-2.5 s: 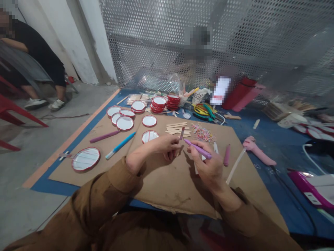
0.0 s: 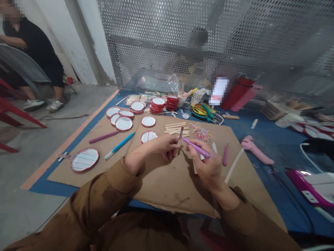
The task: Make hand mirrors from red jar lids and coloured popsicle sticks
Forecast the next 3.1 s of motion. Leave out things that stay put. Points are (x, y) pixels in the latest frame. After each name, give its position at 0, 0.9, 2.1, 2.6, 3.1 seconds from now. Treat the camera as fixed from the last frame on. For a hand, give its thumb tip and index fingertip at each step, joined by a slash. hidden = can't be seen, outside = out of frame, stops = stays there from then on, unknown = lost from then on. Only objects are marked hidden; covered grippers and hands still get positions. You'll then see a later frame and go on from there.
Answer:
purple marker: (197, 148) (198, 148) (195, 148) (201, 149) (208, 145)
right hand: (190, 147)/(187, 141) (190, 147)/(187, 142) (189, 147)/(186, 143) (194, 147)/(191, 141) (203, 144)/(199, 136)

